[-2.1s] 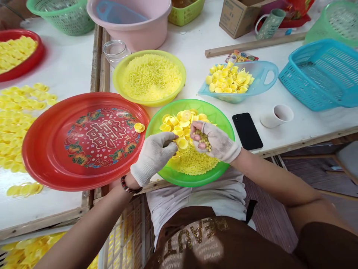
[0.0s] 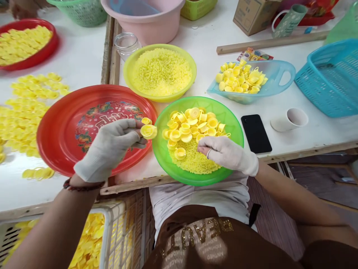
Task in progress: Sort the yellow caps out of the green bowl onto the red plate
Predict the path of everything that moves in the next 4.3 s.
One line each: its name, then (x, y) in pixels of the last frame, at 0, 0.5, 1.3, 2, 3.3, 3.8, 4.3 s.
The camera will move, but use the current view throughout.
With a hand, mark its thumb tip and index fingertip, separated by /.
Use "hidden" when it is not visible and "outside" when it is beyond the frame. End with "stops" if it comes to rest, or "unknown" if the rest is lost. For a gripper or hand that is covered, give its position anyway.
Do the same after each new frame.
yellow cap: hidden hidden (187, 150) (195, 148) (140, 142) stops
handful of small yellow beads: hidden hidden (209, 140) hidden hidden (206, 147) (206, 134)
left hand: (146, 134)/(147, 128) (142, 134)/(137, 136) (184, 150)/(182, 153) (194, 145)/(190, 150) (139, 136)/(136, 141) (176, 133)/(176, 134) (186, 140)/(184, 144)
right hand: (199, 149)/(203, 156) (190, 168)/(190, 158) (201, 118)/(202, 130) (210, 112)/(207, 125) (186, 169)/(189, 162) (194, 136)/(195, 143) (205, 103)/(202, 122)

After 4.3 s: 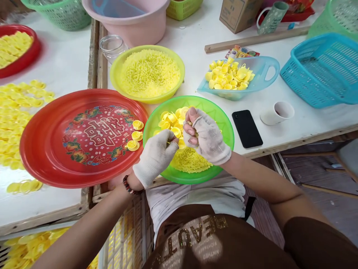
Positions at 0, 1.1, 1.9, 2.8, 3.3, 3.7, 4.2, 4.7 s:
yellow cap: (181, 143) (177, 149) hidden (125, 154) stops
yellow cap: hidden hidden hidden hidden (187, 146) (184, 147) (181, 146) (159, 150)
left hand: (177, 140)/(175, 144) (177, 145)/(170, 150) unknown
right hand: (190, 102)/(189, 121) (178, 137)/(182, 147) (181, 169)/(183, 162) (186, 114)/(192, 129) (190, 104)/(190, 120) (193, 119)/(195, 130) (192, 146)/(190, 146) (173, 156)/(168, 155)

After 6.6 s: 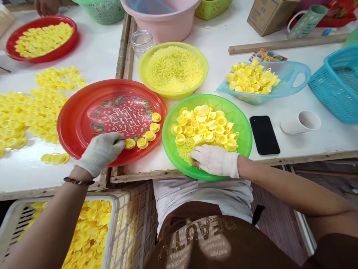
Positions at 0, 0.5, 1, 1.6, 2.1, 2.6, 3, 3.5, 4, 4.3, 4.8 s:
yellow cap: hidden hidden hidden (204, 141) (206, 141) (155, 147) (122, 151) stops
yellow cap: hidden hidden hidden hidden hidden hidden hidden hidden (208, 145) (212, 145) (194, 139)
handful of small yellow beads: hidden (212, 145) (216, 146) hidden hidden hidden hidden (212, 149) (220, 131) hidden hidden
left hand: (124, 142)/(124, 145) (177, 137)/(178, 140) (181, 135)/(181, 139) (205, 136)/(202, 144) (203, 142)/(203, 143) unknown
right hand: (194, 164)/(195, 161) (198, 130)/(200, 142) (201, 132)/(205, 139) (219, 99)/(212, 114) (223, 104)/(215, 116) (204, 160)/(206, 162) (197, 163)/(200, 158) (196, 134)/(204, 145) (222, 101)/(216, 121) (226, 103)/(215, 122) (210, 126)/(216, 140)

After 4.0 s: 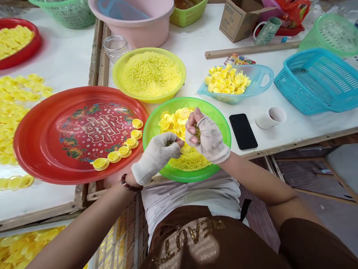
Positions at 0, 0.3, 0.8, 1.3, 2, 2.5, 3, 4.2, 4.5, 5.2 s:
yellow cap: (186, 148) (188, 148) (170, 144) (70, 167) stops
yellow cap: hidden hidden hidden hidden hidden (181, 146) (185, 145) (130, 120) (130, 113) (133, 118)
handful of small yellow beads: (197, 133) hidden hidden hidden (203, 143) (201, 140) (198, 135) hidden hidden hidden
left hand: (183, 144)/(180, 146) (188, 145)/(181, 148) (167, 142)/(165, 143) (72, 158)/(67, 171) (189, 142)/(188, 137) (186, 153)/(184, 139) (183, 152)/(183, 135) (134, 126)/(132, 115) (125, 116)/(133, 111) (111, 146)/(115, 148)
right hand: (196, 105)/(193, 124) (198, 107)/(192, 125) (188, 129)/(196, 142) (183, 167)/(186, 163) (189, 127)/(193, 137) (182, 137)/(189, 143) (193, 110)/(191, 119) (189, 160)/(192, 162) (187, 160)/(190, 162) (187, 160)/(189, 163)

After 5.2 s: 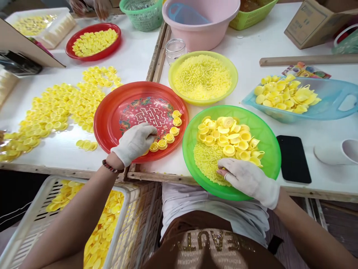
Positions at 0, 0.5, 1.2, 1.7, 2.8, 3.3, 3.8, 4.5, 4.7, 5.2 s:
left hand: (155, 136)/(157, 138) (161, 143)/(160, 145) (170, 135)/(170, 138) (171, 137)/(169, 139) (169, 136)/(166, 138) (166, 135)/(166, 138) (168, 136)/(166, 138) (166, 135)/(165, 138) (167, 136)/(165, 138) (180, 132)/(178, 134)

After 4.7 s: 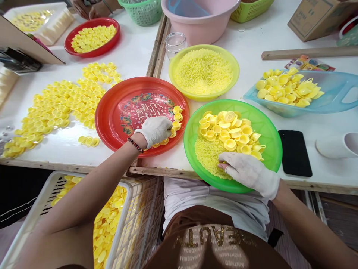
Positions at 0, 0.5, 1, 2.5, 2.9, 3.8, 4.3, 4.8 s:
left hand: (168, 131)/(166, 133) (181, 125)/(179, 128) (156, 138)/(156, 140) (154, 139)/(156, 142) (157, 140)/(156, 142) (131, 141)/(132, 146) (151, 139)/(153, 135) (117, 153)/(118, 153)

